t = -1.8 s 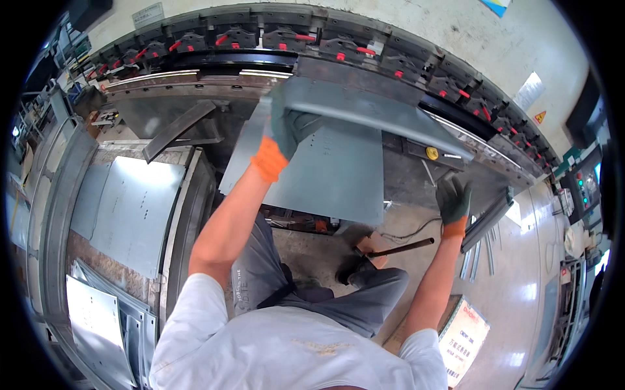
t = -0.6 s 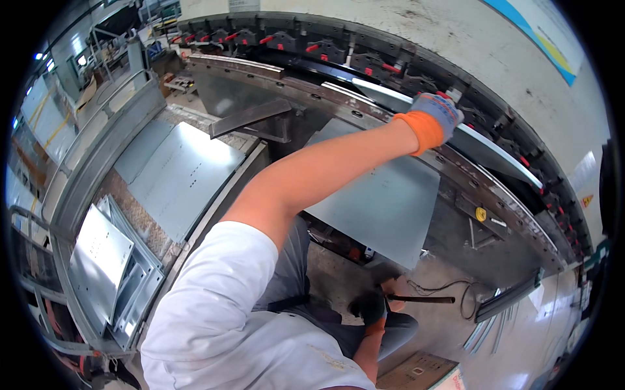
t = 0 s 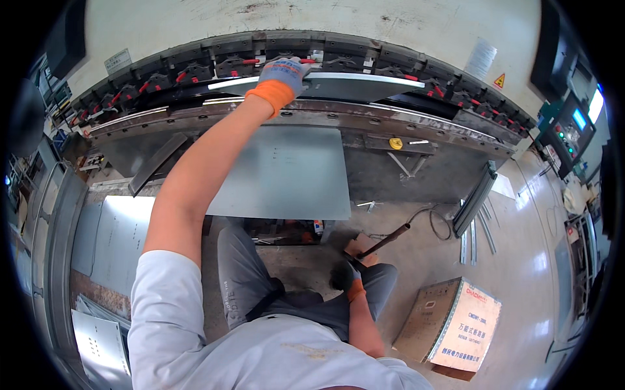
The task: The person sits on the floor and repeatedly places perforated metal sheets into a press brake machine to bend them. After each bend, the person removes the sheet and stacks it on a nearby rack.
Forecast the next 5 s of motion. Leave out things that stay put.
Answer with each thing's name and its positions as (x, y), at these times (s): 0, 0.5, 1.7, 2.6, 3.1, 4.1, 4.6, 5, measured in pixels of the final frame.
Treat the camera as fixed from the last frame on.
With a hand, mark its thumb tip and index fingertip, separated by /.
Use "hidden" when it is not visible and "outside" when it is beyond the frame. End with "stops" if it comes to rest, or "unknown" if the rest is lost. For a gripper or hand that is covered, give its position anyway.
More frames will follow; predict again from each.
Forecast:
perforated metal sheet with long hole rows: (327, 88) (204, 120) (93, 352) (95, 343) stops
perforated metal sheet with short hole rows: (278, 174) (278, 174) (278, 174) (278, 174) (271, 172) (293, 185) (295, 153) (294, 151)
left hand: (306, 85)/(304, 70) (185, 119)/(169, 95) (104, 358)/(98, 363) (153, 264)/(153, 263) (204, 210)/(216, 218) (219, 224)/(233, 216) (253, 195)/(261, 190) (255, 192)/(263, 188)
right hand: (349, 261)/(339, 264) (329, 278)/(330, 272) (325, 282)/(318, 277) (298, 206)/(290, 211) (295, 212)/(289, 216) (358, 214)/(351, 208) (373, 159)/(359, 153) (366, 206)/(359, 197)

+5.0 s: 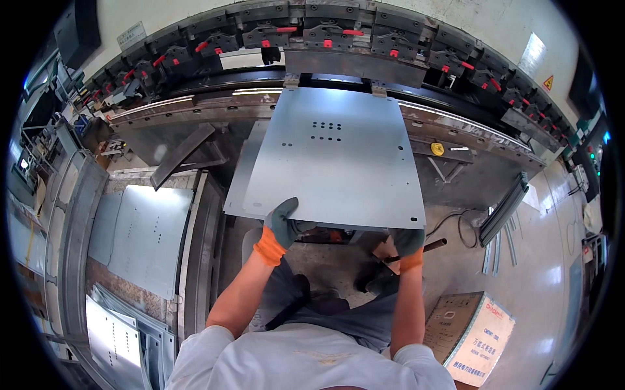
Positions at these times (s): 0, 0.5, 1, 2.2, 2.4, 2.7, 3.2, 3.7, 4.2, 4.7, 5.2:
perforated metal sheet with short hole rows: (335, 151) (334, 152) (337, 153) (349, 64) (347, 65) (354, 65) (358, 65) (354, 86) (408, 180) (352, 156) (348, 141)
left hand: (294, 200)/(302, 195) (294, 201)/(303, 196) (297, 199)/(306, 196) (224, 53)/(283, 61) (225, 41)/(275, 54) (239, 38)/(280, 52) (243, 41)/(280, 51) (253, 86)/(265, 81) (342, 165)/(365, 167) (281, 188)/(287, 179) (291, 176)/(298, 170)
right hand: (408, 219)/(402, 209) (382, 269)/(377, 257) (369, 270)/(368, 259) (390, 277)/(382, 270) (389, 274)/(380, 267) (388, 268)/(379, 262) (386, 267)/(377, 261) (380, 267)/(371, 259) (429, 254)/(434, 240) (422, 222)/(427, 205) (423, 186)/(425, 176)

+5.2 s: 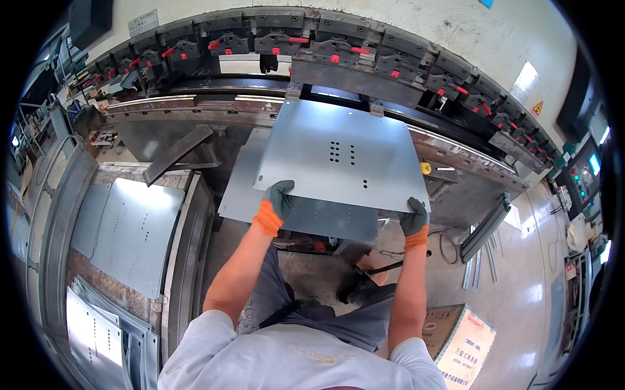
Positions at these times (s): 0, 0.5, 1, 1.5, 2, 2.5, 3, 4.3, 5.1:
perforated metal sheet with short hole rows: (344, 154) (346, 157) (344, 155) (346, 157) (366, 125) (363, 99) (369, 100) (375, 185) (326, 177)
left hand: (289, 183)/(296, 177) (291, 183)/(300, 180) (289, 184)/(296, 181) (287, 182)/(294, 183) (295, 106)/(311, 104) (257, 77)/(292, 88) (272, 71)/(294, 78) (327, 194)/(340, 193) (259, 212)/(267, 208)
right hand: (412, 201)/(414, 192) (414, 202)/(416, 195) (413, 202)/(415, 195) (413, 202)/(415, 194) (443, 209)/(420, 194) (399, 258)/(381, 251) (371, 270)/(360, 262) (380, 259)/(375, 245) (381, 239)/(382, 229)

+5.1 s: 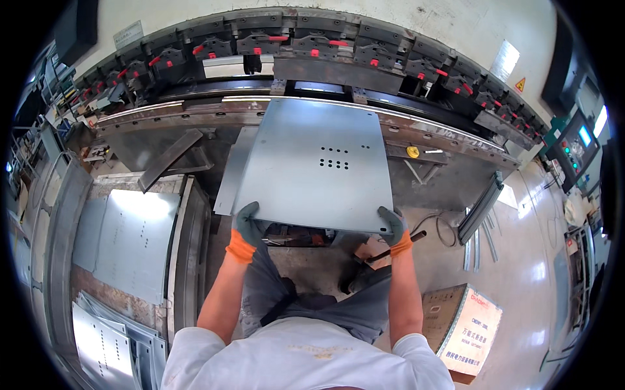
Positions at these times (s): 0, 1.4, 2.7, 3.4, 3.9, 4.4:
perforated metal sheet with short hole rows: (317, 161) (326, 151) (343, 74) (343, 78) (343, 77) (335, 128)
left hand: (254, 201)/(262, 197) (265, 195)/(269, 191) (217, 56)/(271, 72) (247, 59)/(273, 62) (246, 59)/(274, 62) (255, 121)/(271, 120)
right hand: (379, 218)/(379, 208) (395, 190)/(388, 187) (411, 218)/(390, 214) (386, 230)/(368, 229) (377, 230)/(360, 230) (351, 231)/(342, 212)

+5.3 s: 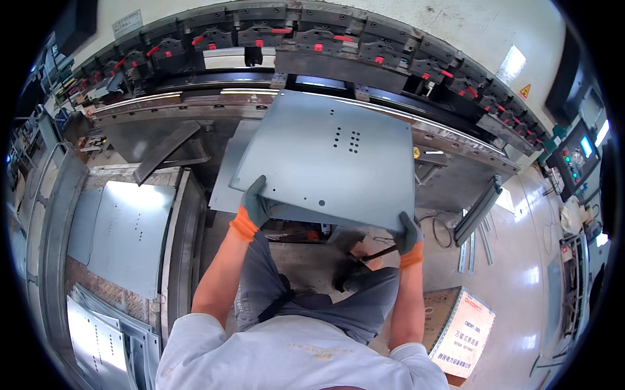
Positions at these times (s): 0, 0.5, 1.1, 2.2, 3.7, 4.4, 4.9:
perforated metal sheet with short hole rows: (332, 156) (332, 141) (332, 140) (336, 139) (356, 88) (366, 89) (243, 125)
left hand: (262, 177)/(277, 176) (279, 168)/(291, 168) (281, 168)/(292, 168) (284, 162)/(295, 163) (331, 86)/(330, 65) (335, 81)/(338, 66) (209, 87)/(197, 55)
right hand: (405, 215)/(400, 209) (408, 181)/(404, 178) (408, 180)/(405, 175) (421, 174)/(414, 173) (357, 270)/(354, 262) (361, 274)/(358, 272) (368, 261)/(359, 258)

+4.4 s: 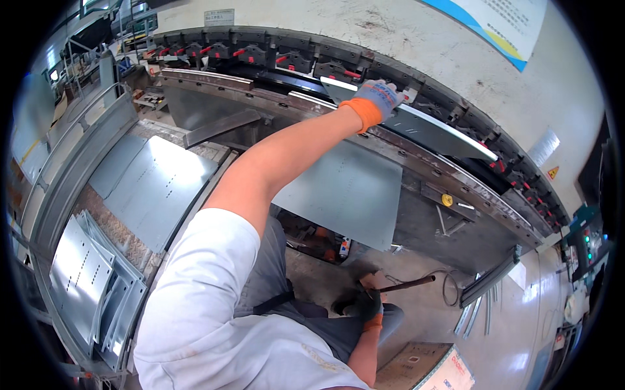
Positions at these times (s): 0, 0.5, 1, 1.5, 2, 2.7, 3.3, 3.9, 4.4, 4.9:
perforated metal sheet with short hole rows: (415, 125) (312, 122) (71, 227) (77, 277) (79, 268) stops
perforated metal sheet with long hole rows: (347, 190) (347, 190) (347, 190) (347, 190) (347, 190) (340, 205) (343, 200) (362, 227) (380, 225) (357, 179)
left hand: (391, 111)/(396, 99) (293, 80)/(290, 51) (32, 231)/(26, 227) (43, 280)/(42, 284) (88, 255)/(77, 260) (253, 214)/(265, 222) (299, 211)/(294, 186) (260, 223)/(259, 213) (255, 220)/(275, 215) (294, 203)/(302, 199)
right hand: (361, 297)/(359, 295) (372, 289)/(365, 284) (350, 274)/(342, 272) (342, 278)/(337, 273) (330, 222)/(316, 226) (355, 256)/(349, 253) (332, 250)/(318, 247) (332, 266)/(332, 258) (386, 272)/(384, 260) (415, 200)/(408, 194)

